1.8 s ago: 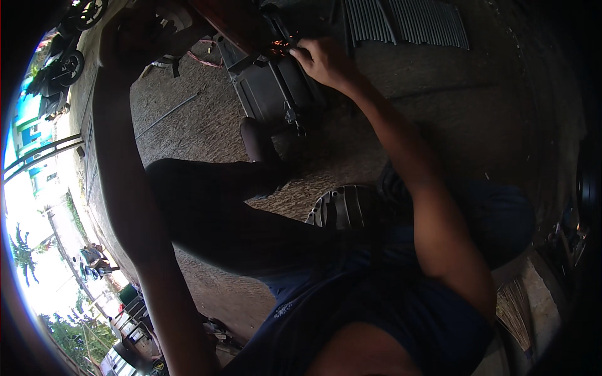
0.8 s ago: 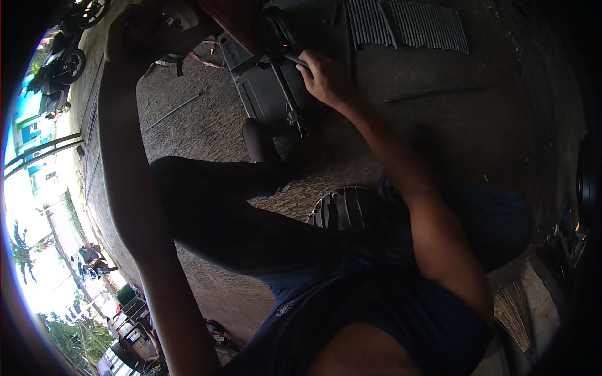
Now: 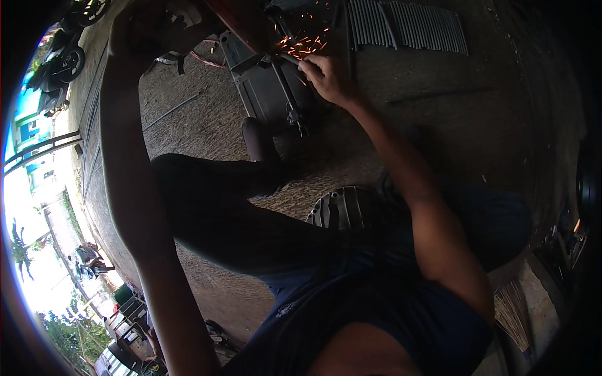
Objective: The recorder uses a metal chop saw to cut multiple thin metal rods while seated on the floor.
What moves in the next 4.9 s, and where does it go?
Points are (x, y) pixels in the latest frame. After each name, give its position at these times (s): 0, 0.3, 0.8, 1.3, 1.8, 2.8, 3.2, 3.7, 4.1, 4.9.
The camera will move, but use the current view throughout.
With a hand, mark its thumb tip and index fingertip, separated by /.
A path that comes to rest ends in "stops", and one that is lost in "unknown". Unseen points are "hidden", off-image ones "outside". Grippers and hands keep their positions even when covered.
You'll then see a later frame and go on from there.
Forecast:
left hand: (136, 13)/(159, 3) (136, 12)/(158, 2) (136, 20)/(148, 12) (139, 12)/(167, 2) (132, 11)/(159, 4) (131, 15)/(156, 5) (133, 17)/(158, 6) (143, 18)/(162, 5) (166, 24)/(168, 5) (198, 20)/outside
right hand: (301, 63)/(302, 65) (301, 64)/(303, 75) (300, 66)/(301, 66) (300, 62)/(300, 70) (299, 64)/(301, 72) (310, 52)/(311, 59) (299, 64)/(300, 58) (298, 68)/(298, 71) stops

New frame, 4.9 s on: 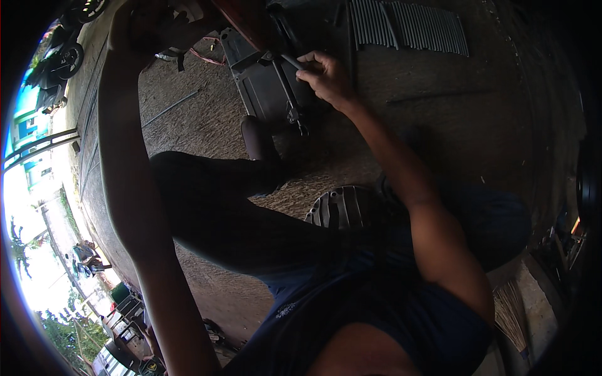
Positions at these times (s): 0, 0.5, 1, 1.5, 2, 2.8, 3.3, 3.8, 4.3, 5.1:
red metal chop saw: (241, 22) (242, 21) (243, 15) (241, 15) (239, 12) outside outside (235, 3) (230, 1) (235, 3)
short metal tube: (295, 63) (298, 65) (305, 40) (296, 41) (291, 43) (318, 35) (301, 30) (299, 35) (298, 40) (308, 45)
left hand: (200, 15)/outside (173, 13)/outside (140, 1)/outside (138, 3)/outside (142, 1)/outside outside outside (179, 11)/(179, 1) (161, 1)/outside outside
right hand: (300, 68)/(297, 62) (307, 63)/(301, 71) (299, 40)/(304, 36) (299, 38)/(304, 33) (301, 43)/(307, 40) (332, 30)/(332, 33) (301, 32)/(302, 30) (300, 33)/(303, 35) (301, 35)/(304, 37) (318, 41)/(321, 44)

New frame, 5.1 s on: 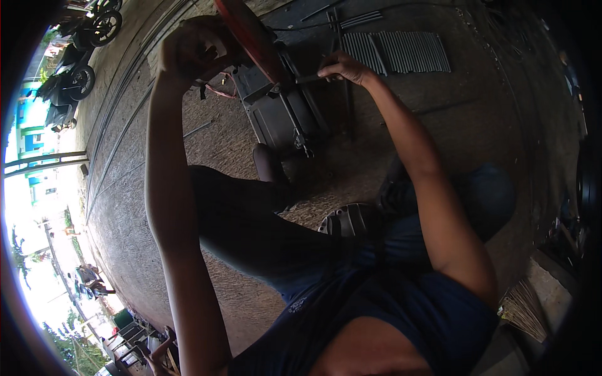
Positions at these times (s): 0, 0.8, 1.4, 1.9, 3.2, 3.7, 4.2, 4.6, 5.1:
red metal chop saw: (252, 43) (252, 44) (250, 43) (251, 41) (262, 97) (258, 100) (255, 104) (263, 65) (248, 46)
short metal tube: (310, 78) (303, 73) (314, 72) (370, 88) (354, 96) stops
small metal nut: hidden hidden hidden hidden hidden (330, 174) (336, 160) (364, 120) hidden
left hand: (185, 29)/(202, 28) (186, 30)/(201, 28) (182, 29)/(200, 27) (177, 40)/(189, 34) (171, 32)/(173, 34) unknown
right hand: (318, 75)/(320, 77) (305, 70)/(306, 71) (318, 68)/(318, 72) (367, 82)/(364, 86) (357, 105)/(359, 100) (336, 141)/(339, 140) (335, 159)/(334, 159) (361, 113)/(361, 111) (383, 76)/(384, 80)

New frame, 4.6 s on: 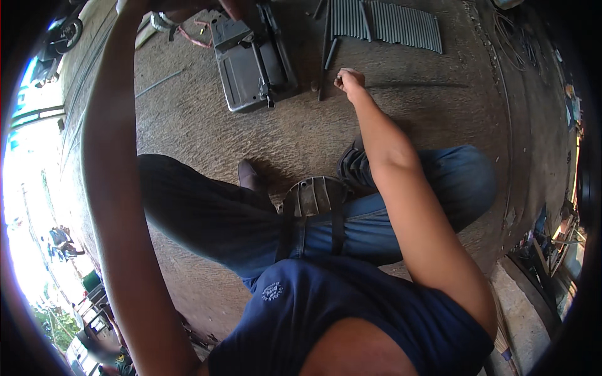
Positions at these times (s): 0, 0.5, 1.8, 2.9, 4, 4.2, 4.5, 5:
red metal chop saw: (235, 9) outside outside stops
long gray threaded rod: (365, 20) (365, 20) outside (305, 34) (285, 16) (284, 14) (284, 7) (281, 5)
small metal nut: (339, 82) hidden hidden (348, 14) (327, 6) (327, 3) outside outside
left hand: outside outside outside (316, 39)/(302, 35) (303, 22)/(295, 18) (299, 19)/(293, 13) (295, 11)/(290, 4) (294, 10)/(289, 3)
right hand: (337, 74)/(337, 73) (367, 43)/(368, 46) (306, 11)/(307, 10) (352, 17)/(348, 10) (335, 11)/(329, 3) (330, 11)/(325, 6) outside (339, 1)/outside

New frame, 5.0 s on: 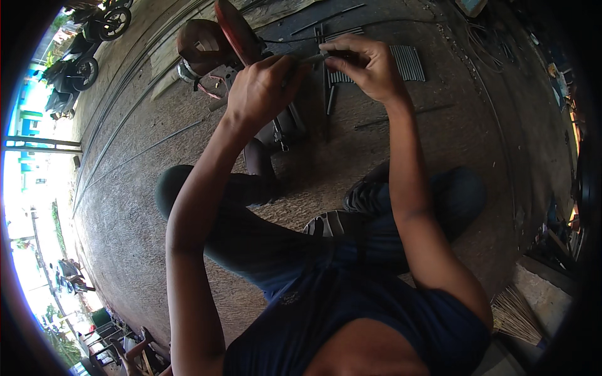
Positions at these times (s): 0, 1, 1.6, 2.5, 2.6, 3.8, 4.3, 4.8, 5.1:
long gray threaded rod: (291, 66) (289, 70) (291, 72) (291, 74) (292, 74) (296, 77) (294, 77) (293, 77) (293, 82)
small metal nut: (324, 55) (321, 59) (325, 62) (322, 64) (322, 63) (318, 68) (310, 68) (308, 67) (307, 73)
left hand: (301, 70)/(297, 65) (301, 76)/(298, 68) (304, 75)/(301, 69) (304, 76)/(300, 75) (304, 76)/(301, 75) (307, 82)/(303, 78) (305, 82)/(301, 80) stops
right hand: (329, 60)/(324, 50) (319, 59)/(336, 80) (327, 58)/(329, 60) (323, 71)/(321, 68) (324, 68)/(322, 66) (320, 71)/(319, 71) (318, 75)/(319, 73) (315, 69)/(313, 69) (314, 77)/(309, 74)

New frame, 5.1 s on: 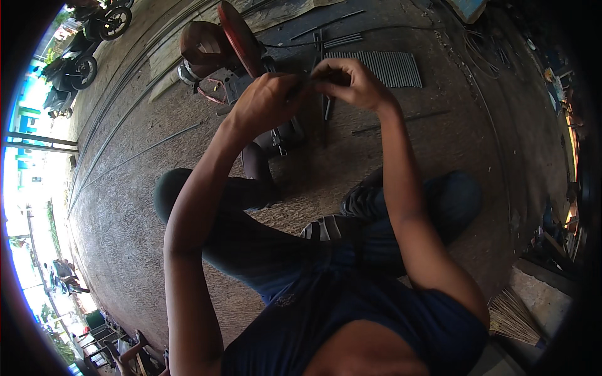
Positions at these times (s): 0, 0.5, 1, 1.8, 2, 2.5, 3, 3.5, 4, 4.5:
long gray threaded rod: (295, 86) (293, 70) (283, 60) (305, 67) (329, 62) (379, 82) (415, 85) (422, 68) (419, 70) (416, 68)
small metal nut: (309, 78) (299, 52) (257, 38) (294, 28) (326, 27) (386, 68) (421, 72) (420, 55) (415, 58) (411, 54)
left hand: (306, 91)/(301, 89) (299, 71)/(298, 71) (274, 47)/(286, 51) (283, 48)/(283, 51) (294, 54)/(292, 53) (333, 104)/(331, 98) (339, 115)/(337, 112) (331, 124)/(329, 123) stops
right hand: (316, 82)/(311, 79) (319, 67)/(310, 71) (299, 81)/(298, 70) (308, 81)/(304, 78) (329, 70)/(325, 71) (376, 86)/(375, 87) (412, 92)/(413, 95) (423, 77)/(425, 76) (422, 77)/(425, 77) (354, 95)/(352, 83)

